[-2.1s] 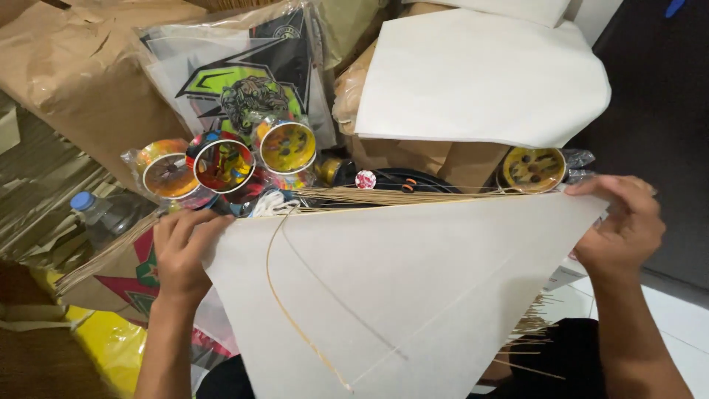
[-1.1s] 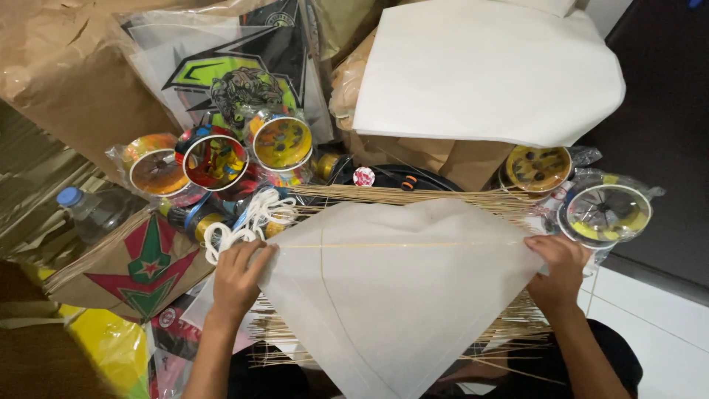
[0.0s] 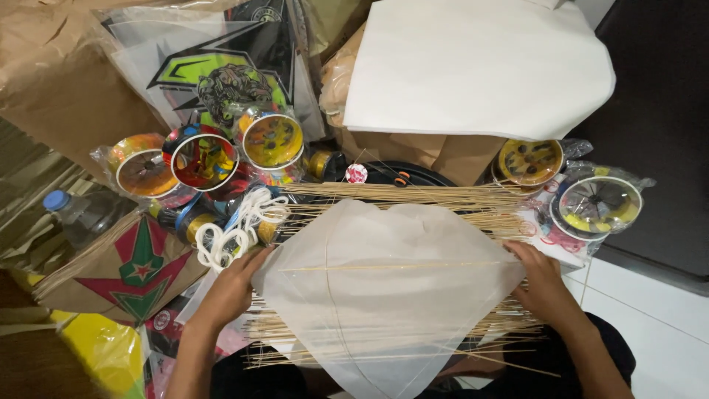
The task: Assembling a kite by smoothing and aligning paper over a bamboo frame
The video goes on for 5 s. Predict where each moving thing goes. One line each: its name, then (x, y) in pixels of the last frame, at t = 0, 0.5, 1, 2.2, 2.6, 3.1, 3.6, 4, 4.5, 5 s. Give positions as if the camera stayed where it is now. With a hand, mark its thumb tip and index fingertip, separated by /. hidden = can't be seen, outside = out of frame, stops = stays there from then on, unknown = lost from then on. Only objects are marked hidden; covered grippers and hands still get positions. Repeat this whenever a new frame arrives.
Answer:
white paper kite with bamboo frame: (385, 290) (394, 286) (392, 285) (395, 283) (395, 282) (399, 286) (397, 288) (396, 287) (396, 280) (393, 282)
left hand: (245, 281)/(275, 246) (278, 230)/(275, 230) (317, 213)/(317, 219) (333, 208)/(336, 196) (331, 205)/(337, 189) (342, 199)/(348, 183) (342, 206)/(353, 178) (343, 201)/(351, 173) (337, 200)/(345, 172) (343, 198)/(347, 186)
right hand: (508, 285)/(505, 242) (514, 213)/(512, 212) (433, 196)/(432, 200) (423, 201)/(417, 194) (420, 195)/(415, 195) (416, 199)/(409, 194) (402, 200)/(397, 203) (403, 202)/(394, 197) (407, 187)/(403, 176) (415, 188)/(413, 175)

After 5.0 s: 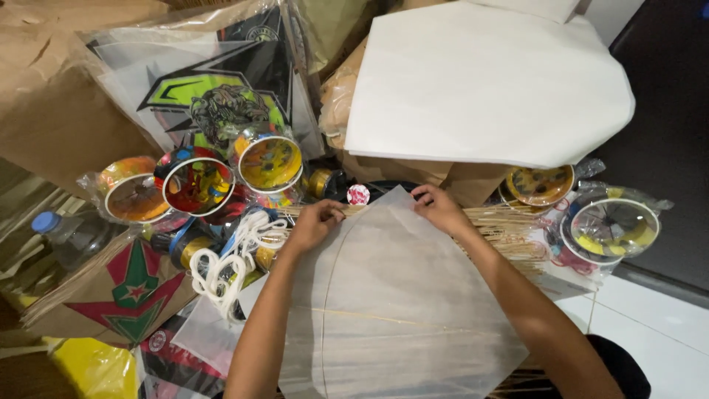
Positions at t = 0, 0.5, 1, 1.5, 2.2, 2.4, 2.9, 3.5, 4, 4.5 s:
pink and white glue stick: (358, 195) (361, 194) (362, 195) (362, 197) (320, 200) (291, 215) (236, 247) (230, 265) (226, 268) (224, 270)
left hand: (339, 222)/(344, 208) (349, 184)/(350, 183) (354, 188)/(354, 187) (357, 190)/(359, 187) (310, 194)/(312, 191) (280, 208)/(280, 204) (223, 243)/(221, 241) (217, 263)/(213, 262) (212, 267)/(212, 267) (231, 280)/(209, 259)
right hand: (415, 210)/(413, 195) (413, 211)/(416, 196) (413, 210)/(415, 197) (413, 211)/(415, 197) (410, 211)/(414, 193) (410, 213)/(414, 192) (412, 218)/(418, 194) (397, 220)/(406, 194) (405, 225)/(413, 198) (407, 228)/(416, 201)

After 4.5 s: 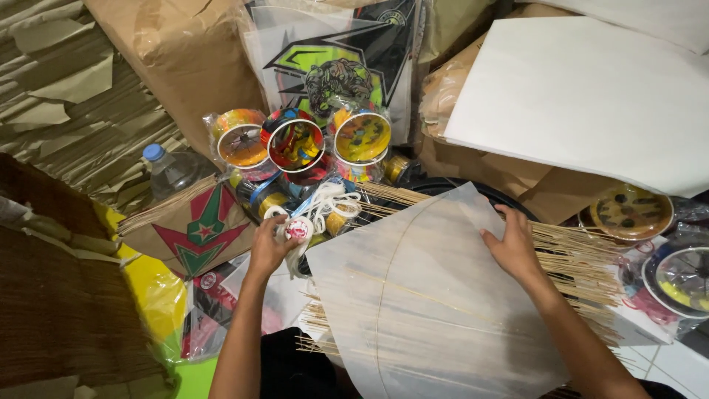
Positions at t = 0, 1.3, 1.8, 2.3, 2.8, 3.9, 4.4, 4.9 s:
white paper kite with bamboo frame: (448, 301) (434, 301) (434, 301) (438, 299) (439, 299) (438, 291) stops
left hand: (301, 241)/(286, 219) (343, 254)/(324, 245) (333, 258)/(315, 229) (336, 262)/(317, 226) (339, 264)/(323, 228) (328, 240)/(320, 220) (311, 222)/(311, 220) (365, 254)/(363, 256)
right hand: (482, 233)/(496, 208) (574, 349)/(585, 335) (568, 351)/(578, 322) (566, 344)/(578, 311) (569, 341)/(579, 307) (566, 330)/(580, 296) (574, 321)/(590, 296) (539, 304)/(551, 278)

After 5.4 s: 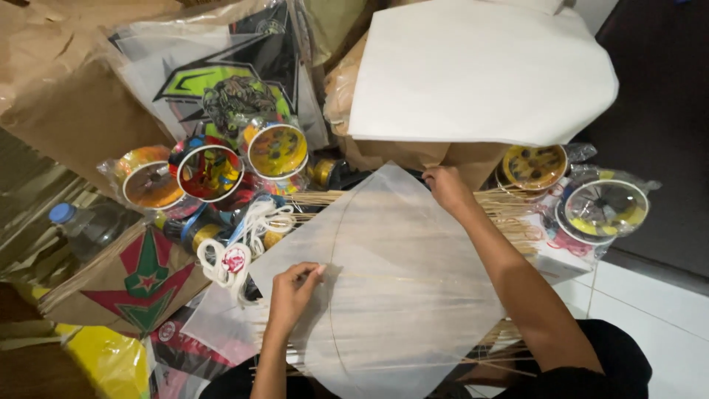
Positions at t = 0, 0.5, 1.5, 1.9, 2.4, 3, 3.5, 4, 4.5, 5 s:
black and orange scissors: (427, 177) (414, 184) (435, 183) (463, 223) (472, 238) (466, 212) (472, 210) stops
left hand: (322, 272)/(324, 273) (317, 268)/(318, 266) (354, 316)/(344, 280) (355, 314)/(342, 280) (371, 304)/(352, 268) (371, 311)/(353, 270) (367, 307)/(342, 271) (370, 308)/(342, 273) (369, 307)/(343, 274) (356, 291)/(339, 262)
right hand: (429, 180)/(422, 178) (415, 190)/(415, 185) (441, 191)/(451, 178) (474, 235)/(475, 232) (480, 255)/(487, 238) (452, 217)/(458, 204) (367, 256)/(358, 223) (359, 236)/(361, 202) (363, 224)/(357, 191) (357, 247)/(350, 213)

